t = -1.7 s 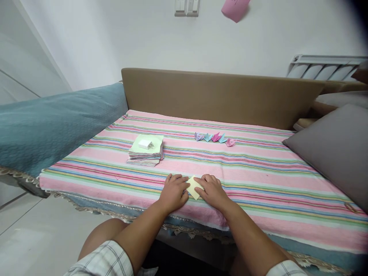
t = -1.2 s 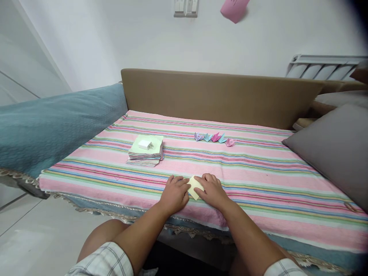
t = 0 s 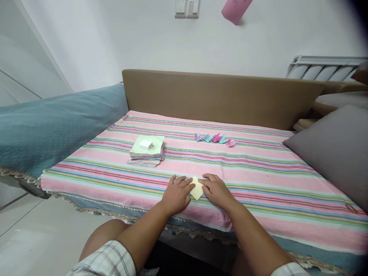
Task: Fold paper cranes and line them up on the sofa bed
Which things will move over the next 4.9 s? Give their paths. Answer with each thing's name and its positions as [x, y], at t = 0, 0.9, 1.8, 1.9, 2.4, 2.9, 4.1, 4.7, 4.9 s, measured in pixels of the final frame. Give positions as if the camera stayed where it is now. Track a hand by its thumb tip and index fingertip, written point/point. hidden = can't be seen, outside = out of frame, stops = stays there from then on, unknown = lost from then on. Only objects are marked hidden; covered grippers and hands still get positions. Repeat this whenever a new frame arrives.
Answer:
left hand: [187, 195]/[196, 186] [187, 194]/[196, 186] [185, 192]/[192, 181] [186, 192]/[192, 182] [186, 192]/[191, 180] [185, 193]/[185, 191] [190, 196]/[192, 181] stops

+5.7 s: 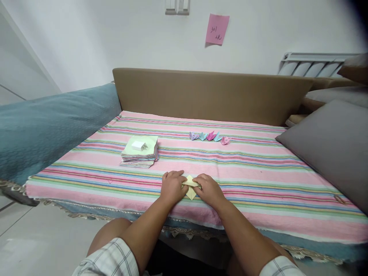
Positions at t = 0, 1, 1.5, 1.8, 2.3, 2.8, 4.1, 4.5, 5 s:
left hand: [185, 186]/[188, 182] [186, 181]/[185, 182] [186, 180]/[185, 182] [187, 180]/[185, 182] [187, 177]/[185, 181] [188, 174]/[185, 180] [183, 179]/[182, 182] [184, 178]/[182, 183] [185, 181]/[183, 187]
right hand: [195, 186]/[192, 181] [194, 180]/[194, 182] [196, 179]/[196, 182] [195, 179]/[197, 183] [195, 177]/[197, 184] [195, 175]/[198, 185] [194, 176]/[198, 184] stops

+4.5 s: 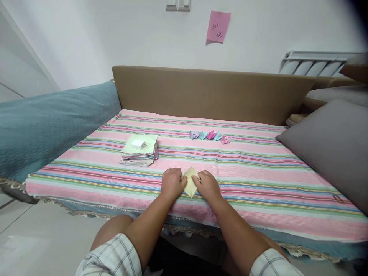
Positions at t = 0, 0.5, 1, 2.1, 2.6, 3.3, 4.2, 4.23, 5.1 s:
left hand: [184, 177]/[182, 181] [185, 180]/[182, 185] [186, 178]/[181, 177] [187, 191]/[191, 186] [181, 188]/[183, 190] [180, 187]/[184, 189] [180, 188]/[185, 189] [180, 188]/[185, 189] [180, 189]/[190, 187]
right hand: [194, 175]/[197, 182] [194, 177]/[195, 176] [193, 180]/[195, 182] [197, 184]/[189, 181] [192, 185]/[188, 179] stops

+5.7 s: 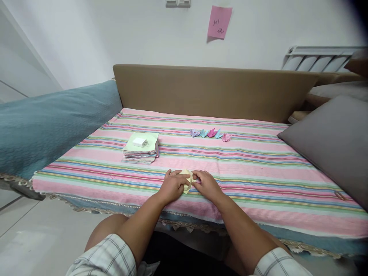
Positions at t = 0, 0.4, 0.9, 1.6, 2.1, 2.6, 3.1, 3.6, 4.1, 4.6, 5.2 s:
yellow origami paper: [187, 180] [190, 178] [190, 177] [194, 177] [196, 177] [191, 179] [190, 179] [193, 178] stops
left hand: [182, 186]/[190, 186] [193, 195]/[192, 187] [192, 188]/[191, 187] [196, 187]/[197, 185] [198, 187]/[196, 184] [190, 185]/[188, 185] [189, 185]/[185, 185] [193, 185]/[188, 184] [196, 188]/[192, 187] stops
right hand: [194, 182]/[189, 175] [195, 181]/[193, 179] [195, 186]/[192, 178] [197, 177]/[195, 171] [199, 176]/[196, 174] [198, 175]/[195, 173] [198, 174]/[196, 173] [200, 176]/[198, 176] [200, 177]/[197, 173] [203, 177]/[199, 173] [199, 189]/[193, 184]

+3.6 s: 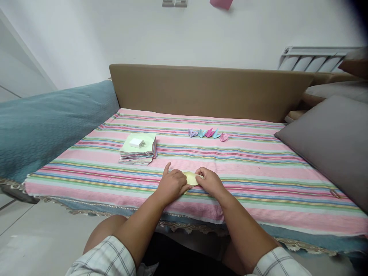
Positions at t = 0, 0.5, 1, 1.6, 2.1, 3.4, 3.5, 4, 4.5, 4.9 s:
yellow origami paper: [190, 179] [193, 179] [193, 179] [191, 178] [186, 181] [182, 180] [182, 180] [181, 180] [182, 182] [183, 184]
left hand: [191, 186]/[186, 185] [194, 189]/[190, 188] [195, 190]/[191, 189] [195, 189]/[190, 187] [184, 187]/[182, 185] [186, 202]/[192, 197] [186, 207]/[191, 199] [187, 210]/[189, 190] [183, 197]/[184, 186] [177, 186]/[178, 185]
right hand: [198, 177]/[196, 177] [198, 177]/[195, 173] [201, 177]/[197, 174] [197, 190]/[191, 184] [190, 184]/[191, 189] [189, 183]/[190, 183] stops

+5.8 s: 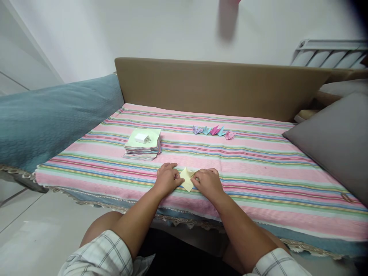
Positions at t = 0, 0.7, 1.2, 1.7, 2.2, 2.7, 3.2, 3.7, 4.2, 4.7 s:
left hand: [182, 180]/[178, 181] [175, 178]/[177, 177] [185, 195]/[194, 189] [190, 195]/[196, 186] [189, 195]/[196, 185] [187, 195]/[191, 189] [191, 192]/[188, 175] [187, 180]/[187, 171] [187, 182]/[187, 174] [186, 182]/[183, 171]
right hand: [194, 176]/[194, 181] [194, 177]/[194, 181] [193, 177]/[194, 181] [198, 176]/[196, 179] [197, 176]/[196, 180] [198, 180]/[194, 178] [198, 184]/[194, 183] [196, 178]/[198, 184] stops

